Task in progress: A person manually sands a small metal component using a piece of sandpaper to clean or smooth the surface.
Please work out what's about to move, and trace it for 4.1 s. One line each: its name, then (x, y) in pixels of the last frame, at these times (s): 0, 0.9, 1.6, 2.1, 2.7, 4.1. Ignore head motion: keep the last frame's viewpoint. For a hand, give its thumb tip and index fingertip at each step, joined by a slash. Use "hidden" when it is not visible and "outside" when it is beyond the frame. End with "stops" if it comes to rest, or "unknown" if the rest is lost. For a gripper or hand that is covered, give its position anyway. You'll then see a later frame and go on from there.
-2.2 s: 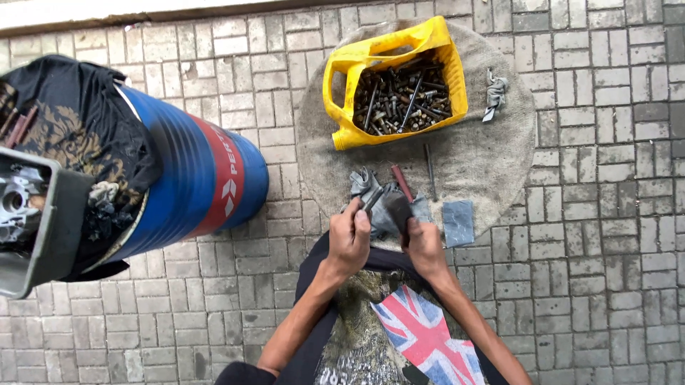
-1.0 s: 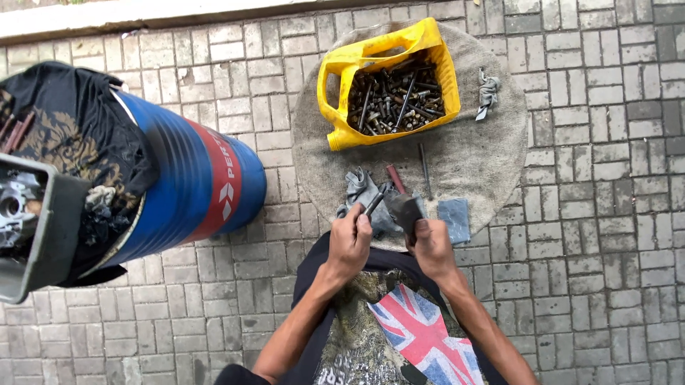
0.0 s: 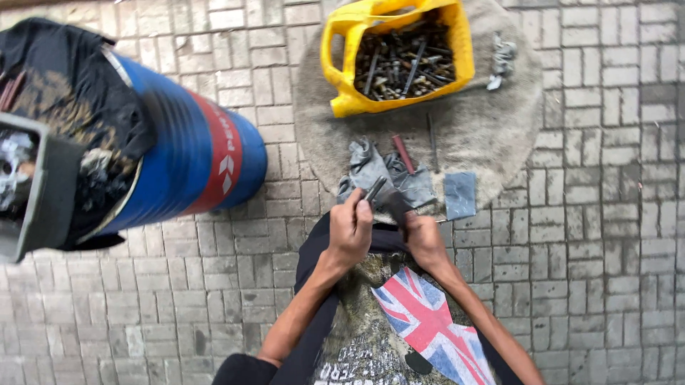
wire brush with dark wooden handle: (399, 212) (394, 215) (407, 212) (399, 214) (425, 172) (395, 212)
short metal shaft: (371, 194) (362, 206) (371, 199) (363, 207) (362, 196) (364, 218)
left hand: (363, 203)/(376, 210) (357, 209)/(368, 214) (366, 206)/(372, 211) (360, 207)/(368, 213) (353, 202)/(369, 210) (368, 209)/(375, 228)
right hand: (410, 215)/(405, 248) (406, 207)/(402, 242) (420, 212)/(413, 243) (400, 215)/(406, 237) (395, 183)/(400, 197) (391, 213)/(418, 219)

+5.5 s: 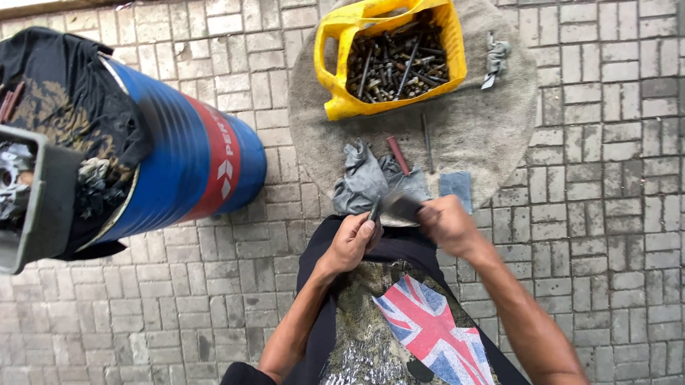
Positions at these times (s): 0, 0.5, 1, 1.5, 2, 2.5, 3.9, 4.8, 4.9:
wire brush with dark wooden handle: (410, 210) (408, 225) (415, 212) (410, 207) (400, 214) (417, 207) (428, 175) (437, 174) (429, 170)
short metal shaft: (374, 213) (380, 225) (370, 213) (367, 214) (369, 216) (371, 213) (367, 221) (376, 215) (375, 213)
left hand: (371, 215)/(371, 243) (380, 225)/(378, 253) (365, 221)/(366, 251) (363, 221)/(363, 250) (365, 224)/(364, 252) (367, 223)/(365, 252) (360, 227)/(355, 246) (371, 226)/(374, 217) (373, 225)/(376, 217)
right hand: (415, 206)/(432, 234) (415, 210)/(428, 242) (421, 203)/(429, 236) (415, 202)/(427, 229) (403, 207)/(417, 233) (429, 200)/(434, 236) (394, 199)/(405, 210) (387, 197)/(410, 212) (384, 188)/(402, 211)

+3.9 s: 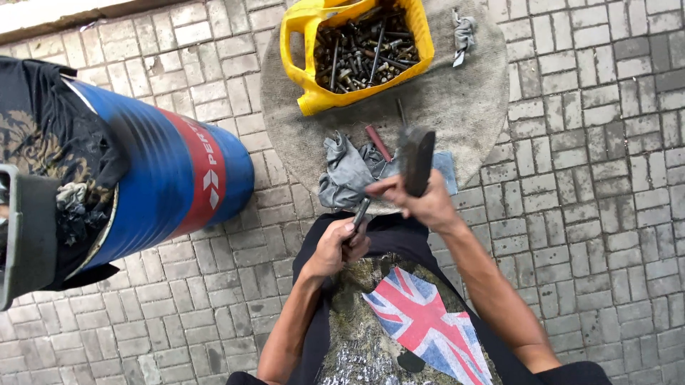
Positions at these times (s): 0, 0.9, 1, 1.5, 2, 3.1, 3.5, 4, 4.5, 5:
wire brush with dark wooden handle: (417, 166) (425, 164) (416, 160) (369, 200) (374, 200) (404, 192) (424, 184) (429, 184) (419, 179) (414, 178)
short metal shaft: (360, 216) (367, 210) (366, 207) (343, 202) (351, 199) (374, 198) (379, 171) (388, 171) (376, 169) (368, 171)
left hand: (352, 223)/(349, 242) (362, 221)/(366, 212) (364, 219)/(369, 211) (348, 201)/(361, 210) (360, 202)/(363, 213) (374, 202)/(379, 211) (370, 180)/(383, 191) (385, 182)/(390, 192) (373, 177)/(380, 181) (368, 175)/(375, 187)
right hand: (385, 192)/(397, 202) (376, 191)/(401, 204) (373, 182)/(393, 204) (378, 190)/(388, 225) (378, 193)/(395, 227) (407, 187)/(409, 223) (432, 178)/(432, 220) (437, 187)/(443, 215) (425, 183)/(431, 208) (423, 189)/(426, 195)

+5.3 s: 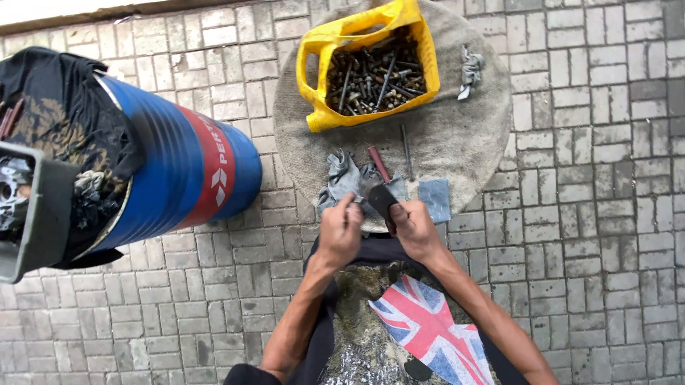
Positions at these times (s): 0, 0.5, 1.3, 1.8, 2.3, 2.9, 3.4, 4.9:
wire brush with dark wooden handle: (385, 205) (387, 211) (400, 212) (408, 215) (427, 209) (430, 198) (421, 203) (412, 205)
short metal shaft: (354, 203) (359, 199) (369, 208) (381, 217) (392, 208) (378, 209) (379, 213) (377, 206)
left hand: (356, 205)/(367, 211) (362, 203)/(370, 209) (365, 212)/(370, 214) (376, 216)/(389, 233) (387, 212)/(400, 229) (372, 218)/(382, 236) (370, 224)/(385, 234) (370, 216)/(385, 217)
right hand: (394, 198)/(396, 234) (399, 205)/(398, 246) (413, 206)/(402, 242) (416, 211)/(414, 244) (439, 202)/(428, 236) (442, 190)/(442, 223) (425, 206)/(437, 228) (421, 210)/(433, 233)

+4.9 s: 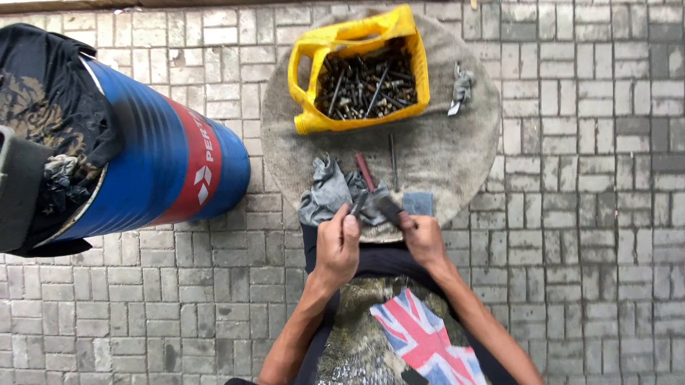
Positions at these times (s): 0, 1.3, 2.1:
wire brush with dark wooden handle: (393, 212) (403, 195) (385, 208)
right hand: (402, 217)/(413, 241) (416, 197)/(410, 228) (379, 213)/(400, 234)

